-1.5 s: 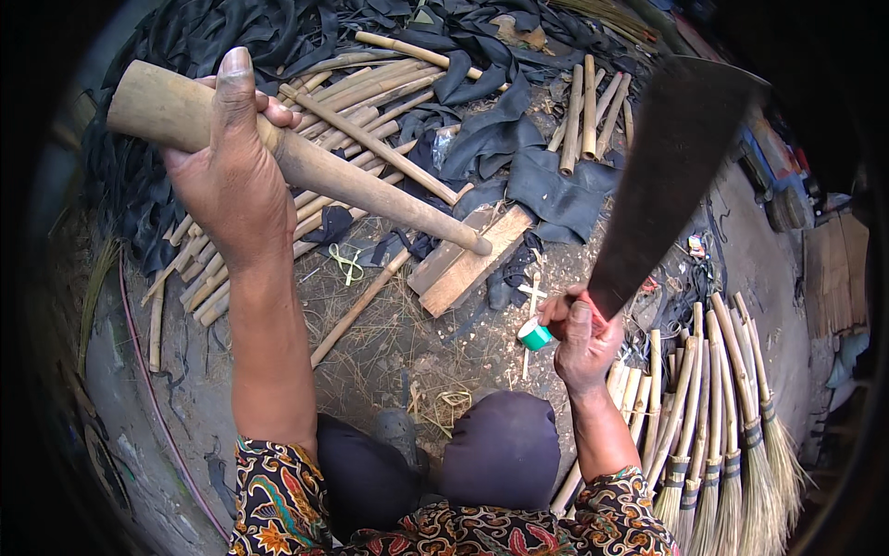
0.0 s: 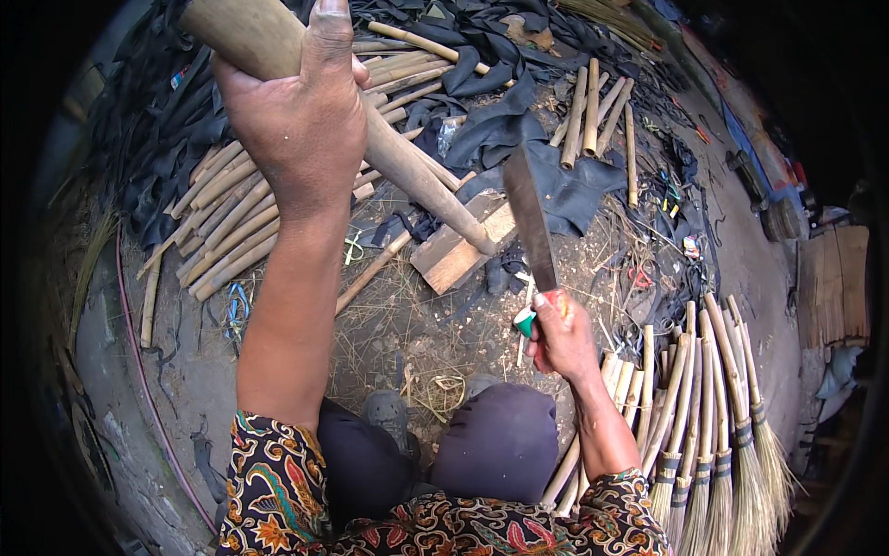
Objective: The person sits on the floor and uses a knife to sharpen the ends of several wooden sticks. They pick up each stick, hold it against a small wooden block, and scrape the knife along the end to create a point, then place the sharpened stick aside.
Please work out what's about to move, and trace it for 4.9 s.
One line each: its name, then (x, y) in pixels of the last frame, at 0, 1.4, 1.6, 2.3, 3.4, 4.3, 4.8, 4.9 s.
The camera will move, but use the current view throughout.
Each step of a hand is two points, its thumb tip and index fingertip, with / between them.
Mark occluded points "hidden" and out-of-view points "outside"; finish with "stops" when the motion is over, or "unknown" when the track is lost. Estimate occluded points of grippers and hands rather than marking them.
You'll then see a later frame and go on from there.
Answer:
machete with orange handle: (533, 229) (501, 258) (544, 211) (495, 243) (466, 243) (468, 217) (422, 230) (459, 218)
bamboo stick with a node: (389, 150) (358, 135) (355, 138) (346, 169) (347, 196) (335, 229) stops
left hand: (347, 9)/(301, 18) (308, 18)/(257, 34) (293, 23)/(248, 39) (247, 86)/(239, 87) (123, 163)/(195, 102) (82, 268)/(154, 194) (82, 279)/(142, 236) (89, 279)/(144, 242)
right hand: (538, 306)/(537, 323) (516, 303)/(516, 313) (533, 300)/(530, 307) (500, 292)/(509, 304) (483, 300)/(490, 306) (474, 271)/(482, 274) (454, 285)/(463, 284) (468, 273)/(476, 277)

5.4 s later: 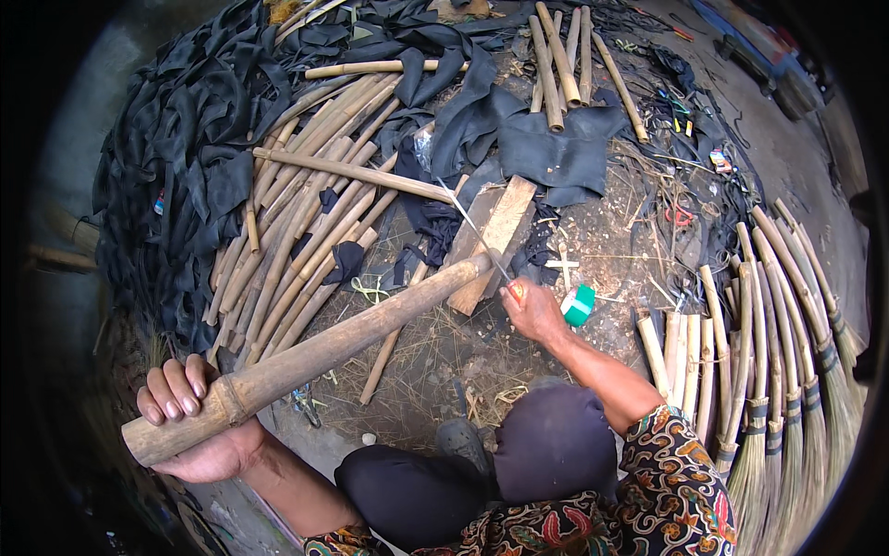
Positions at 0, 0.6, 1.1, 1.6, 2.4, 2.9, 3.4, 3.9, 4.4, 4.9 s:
machete with orange handle: (482, 242) (471, 237) (480, 233) (466, 250) (303, 249) (315, 267) (247, 272) (279, 241) (321, 290) (399, 308)
bamboo stick with a node: (322, 352) (327, 355) (329, 365) (314, 367) (250, 310) (262, 289) (264, 292) (256, 297) (263, 294) (204, 313)
left hand: (139, 453)/(158, 420) (137, 471)/(175, 460) (132, 457)/(181, 468) (125, 449)/(176, 454) (152, 357)/(152, 328) (154, 319)/(161, 298) (164, 330)/(181, 310) (161, 342)/(180, 312) (168, 335)/(184, 312) (117, 326)/(137, 299)
right hand: (497, 295)/(509, 295) (497, 292)/(507, 293) (504, 292)/(512, 291) (504, 300)/(514, 297) (362, 325)/(380, 318) (343, 328)/(364, 327) (292, 375)/(307, 365) (329, 369)/(341, 357) (360, 356)/(375, 347) (394, 322)/(401, 254)

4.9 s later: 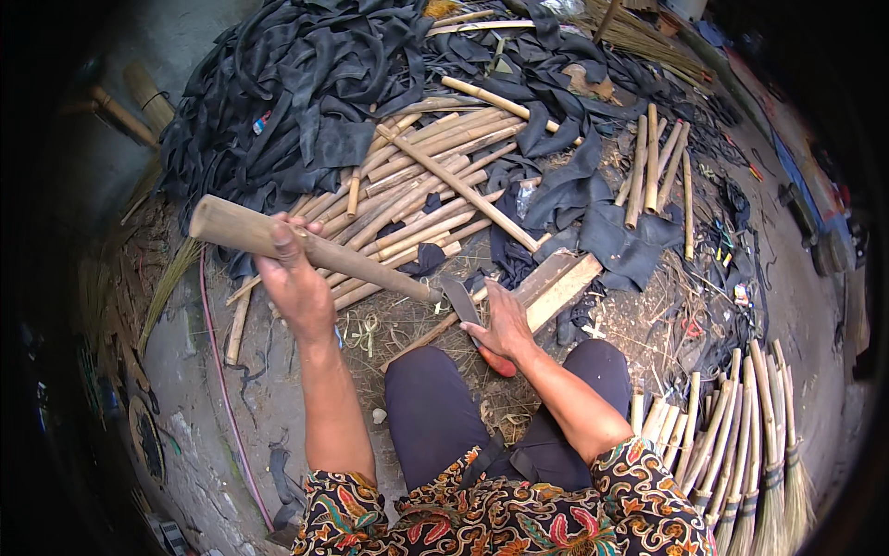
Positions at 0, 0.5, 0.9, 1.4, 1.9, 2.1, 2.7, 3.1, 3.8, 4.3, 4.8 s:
bamboo stick with a node: (326, 254) (533, 176) (633, 146) (622, 171) stops
slender bamboo stick: (460, 186) (460, 186) (460, 186) (452, 184) (438, 191) (438, 191) (517, 190) (591, 214) (616, 166) stops
small dark cloth scrap: (424, 260) (424, 260) (424, 260) (424, 260) (424, 260) (424, 260) (424, 260) (424, 260) (424, 260) (424, 260) (416, 285)
left hand: (276, 233)/(287, 216) (426, 196)/(446, 198) (494, 272)/(497, 274) (522, 320)/(516, 314) (519, 307)/(514, 304) (522, 308)/(516, 306) (525, 327)/(517, 315) (529, 339)/(518, 324) (534, 342)/(522, 326) (526, 331)/(513, 316) (491, 327)/(482, 312)
right hand: (465, 327)/(492, 277) (532, 287)/(542, 291) (613, 208)/(634, 204) (516, 261)/(527, 240) (477, 270)/(486, 265) (478, 257)/(489, 259) (537, 264)/(535, 279) (581, 276)/(577, 286) (534, 250)/(543, 238) (450, 269)/(452, 250) (429, 276)/(431, 268)

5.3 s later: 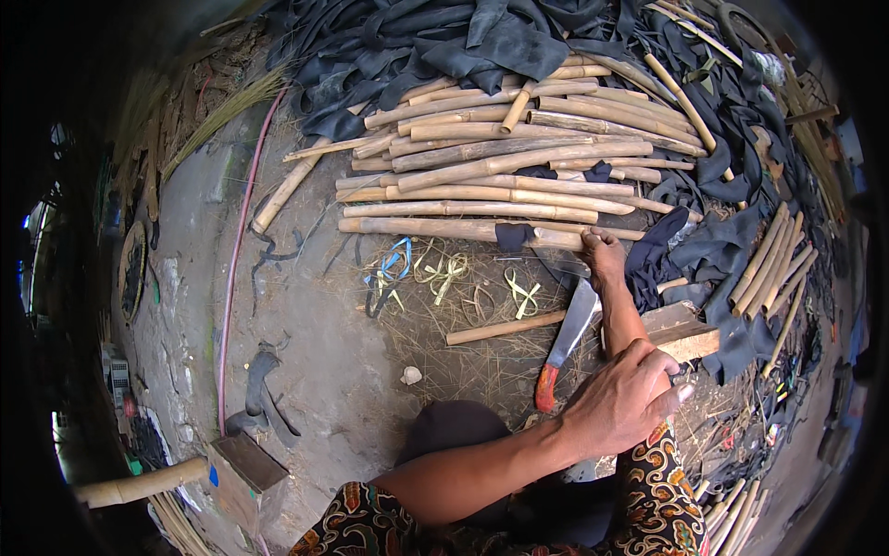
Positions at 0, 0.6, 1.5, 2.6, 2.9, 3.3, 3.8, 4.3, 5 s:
machete with orange handle: (567, 338) (567, 338) (574, 337) (698, 344) (701, 348) (698, 358) (698, 352) (686, 353) (699, 362)
thick pale bamboo stick: (465, 229) (571, 249) (470, 247) (545, 329) (545, 344) (545, 366) (542, 381) (543, 394) (548, 404)
left hand: (677, 394)/(667, 368) (442, 203)/(467, 221) (330, 191)/(367, 163) outside/(605, 379) outside/(625, 497) outside outside outside outside
right hand: (582, 230)/(585, 227) (760, 260)/(755, 242) (531, 376)/(545, 380) (661, 394)/(659, 400) (660, 395)/(659, 400) (659, 400)/(656, 407) (663, 402)/(659, 409) (663, 397)/(659, 403) (670, 412)/(665, 414)

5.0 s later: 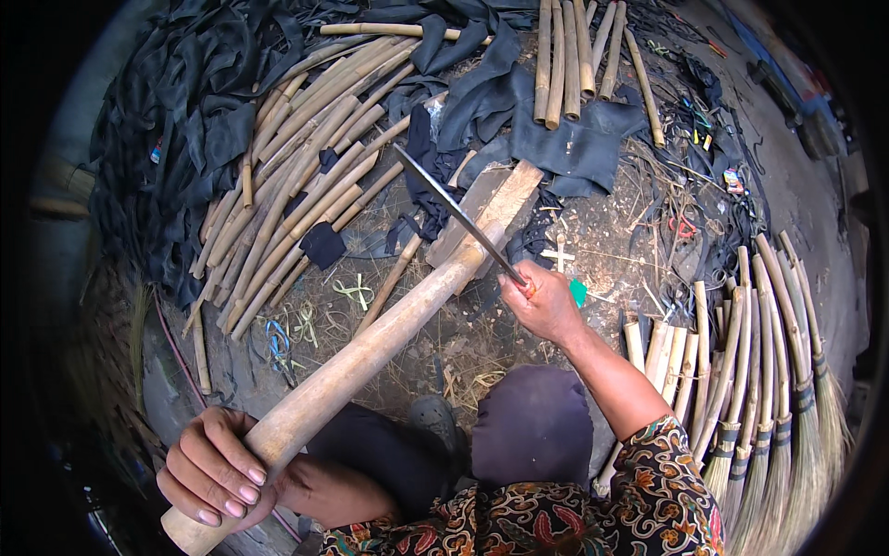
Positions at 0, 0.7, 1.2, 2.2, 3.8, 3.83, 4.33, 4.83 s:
machete with orange handle: (467, 222) (508, 208) (459, 223) (460, 216) (524, 268) stops
thick pale bamboo stick: (347, 373) (335, 362) (328, 369) (339, 373) (491, 140) (519, 139) (658, 118) (678, 103)
left hand: (202, 518)/(220, 515) (161, 527)/(172, 491) (165, 528)/(211, 524) (155, 513)/(216, 529) (188, 353)/(216, 331) (201, 353)/(229, 334) (306, 360)/(327, 363) (290, 293)/(272, 293)
right hand: (504, 283)/(513, 286) (530, 268)/(543, 276) (493, 275)/(509, 278) (497, 270)/(509, 276) (539, 305)/(552, 296) (547, 300)/(559, 295) (625, 117)/(655, 109) (627, 327)/(640, 305)

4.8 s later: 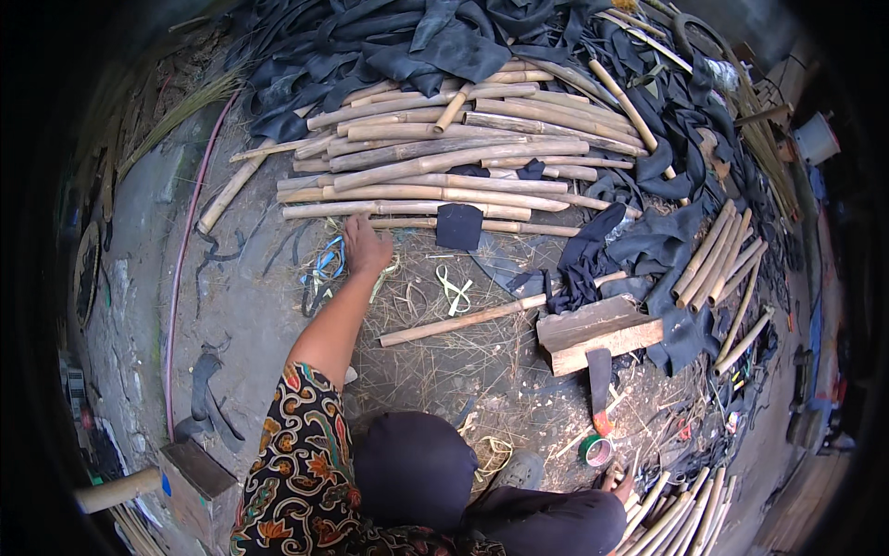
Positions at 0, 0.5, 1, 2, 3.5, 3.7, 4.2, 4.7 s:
machete with orange handle: (600, 389) (600, 389) (592, 381) (579, 368) (632, 319) (619, 325) (630, 341) (623, 312)
long smooth bamboo stick: (458, 158) (477, 162) (631, 242) (620, 253) (765, 490) (761, 490) (740, 486) (755, 490)
left hand: (385, 232)/(366, 213) (397, 238)/(387, 218) (549, 411)/(545, 378) outside unknown
right hand: (613, 471)/(630, 462) (595, 493)/(606, 488) (574, 340)/(592, 312) (582, 417)/(599, 404) (616, 392)/(612, 398) (617, 392)/(614, 400) (616, 398)/(614, 409) (617, 403)/(617, 405)

